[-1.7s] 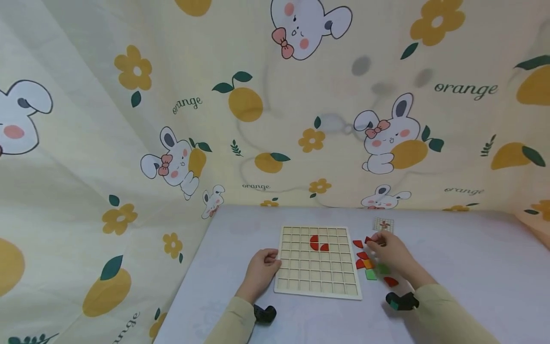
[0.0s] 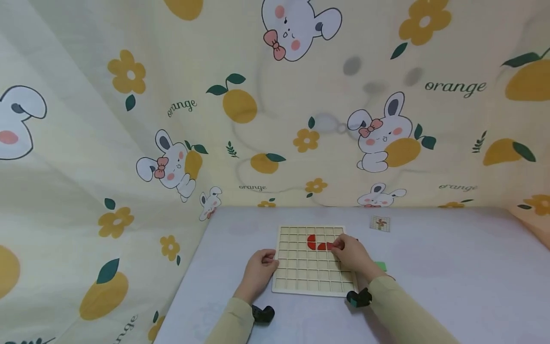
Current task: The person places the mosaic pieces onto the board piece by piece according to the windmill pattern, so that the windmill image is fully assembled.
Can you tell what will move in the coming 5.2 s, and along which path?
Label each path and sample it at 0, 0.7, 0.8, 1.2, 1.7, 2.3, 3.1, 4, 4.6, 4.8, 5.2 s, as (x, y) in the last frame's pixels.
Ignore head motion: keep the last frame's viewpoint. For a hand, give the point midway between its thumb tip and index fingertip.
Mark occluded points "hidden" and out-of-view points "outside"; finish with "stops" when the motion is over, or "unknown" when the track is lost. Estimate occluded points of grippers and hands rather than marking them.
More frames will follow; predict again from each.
red quarter-circle tile: (359, 254) (359, 254) (359, 254) (359, 254) (359, 254) (359, 254) (359, 252) (366, 250) (355, 241) (335, 243) (308, 250)
right hand: (338, 249) (335, 247) (336, 248) (336, 249) (366, 240) (370, 251) (366, 251) (372, 249) (363, 239) (342, 240) (317, 247)

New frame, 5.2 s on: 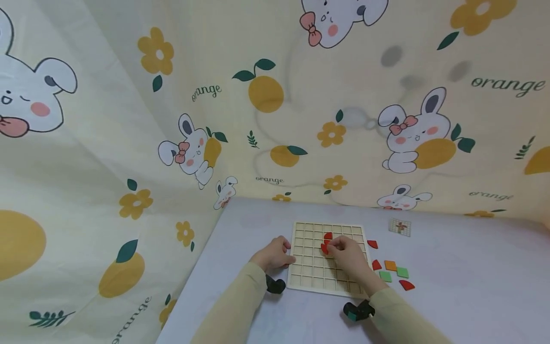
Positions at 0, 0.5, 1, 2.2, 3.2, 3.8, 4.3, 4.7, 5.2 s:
right hand: (333, 246) (330, 248) (327, 250) (326, 250) (340, 248) (409, 271) (407, 281) (405, 283) (410, 282)

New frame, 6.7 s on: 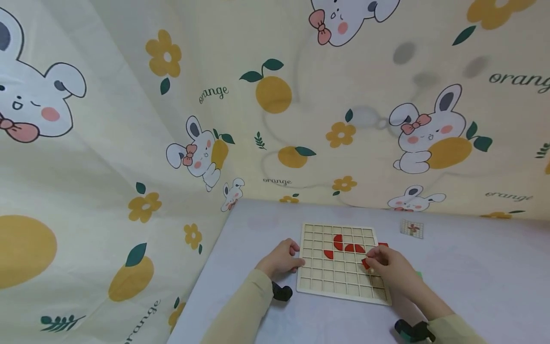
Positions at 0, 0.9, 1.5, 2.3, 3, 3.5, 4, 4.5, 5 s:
red quarter-circle tile: (365, 263) (344, 256) (342, 252) (337, 250) stops
right hand: (371, 259) (349, 253) (347, 249) (342, 249) (342, 253) stops

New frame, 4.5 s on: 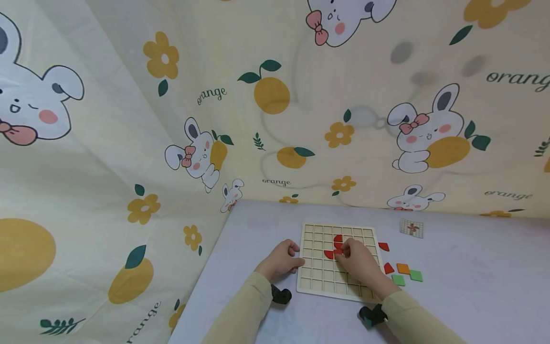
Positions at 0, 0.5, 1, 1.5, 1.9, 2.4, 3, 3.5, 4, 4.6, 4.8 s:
right hand: (342, 254) (342, 254) (353, 252) (396, 250) (406, 248) (410, 256) (419, 267) (420, 269) (416, 271) (422, 272) (421, 265)

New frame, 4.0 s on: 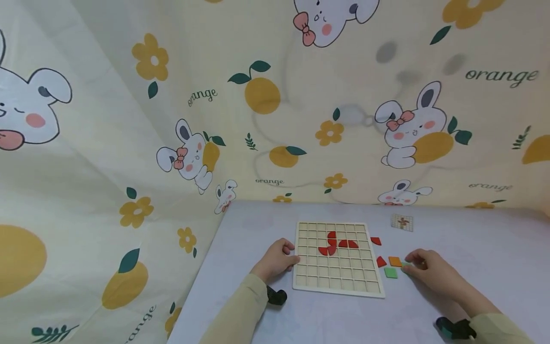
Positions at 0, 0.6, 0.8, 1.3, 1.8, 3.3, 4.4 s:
green square tile: (406, 267) (406, 265) (404, 260) (393, 249) (384, 249) (371, 242) (380, 242)
right hand: (407, 263) (412, 264) (411, 258) (399, 249) (389, 248) (377, 239) (388, 241)

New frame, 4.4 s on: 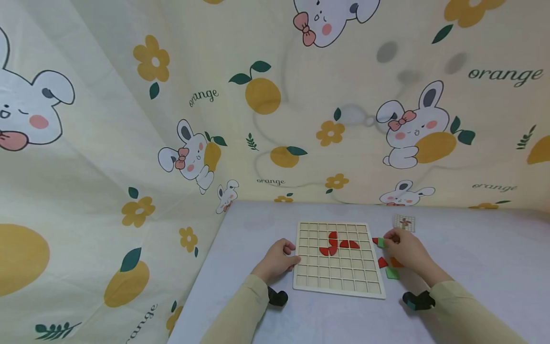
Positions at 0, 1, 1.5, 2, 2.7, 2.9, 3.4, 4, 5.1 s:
green square tile: (382, 243) hidden hidden hidden hidden hidden (392, 249) stops
red quarter-circle tile: (376, 240) (376, 240) (382, 235) (381, 243) (370, 247) (366, 244) (348, 247) (345, 247) (339, 248)
right hand: (389, 242) (381, 242) (385, 237) (383, 243) (371, 249) (369, 247) (352, 250) (346, 251) (339, 249)

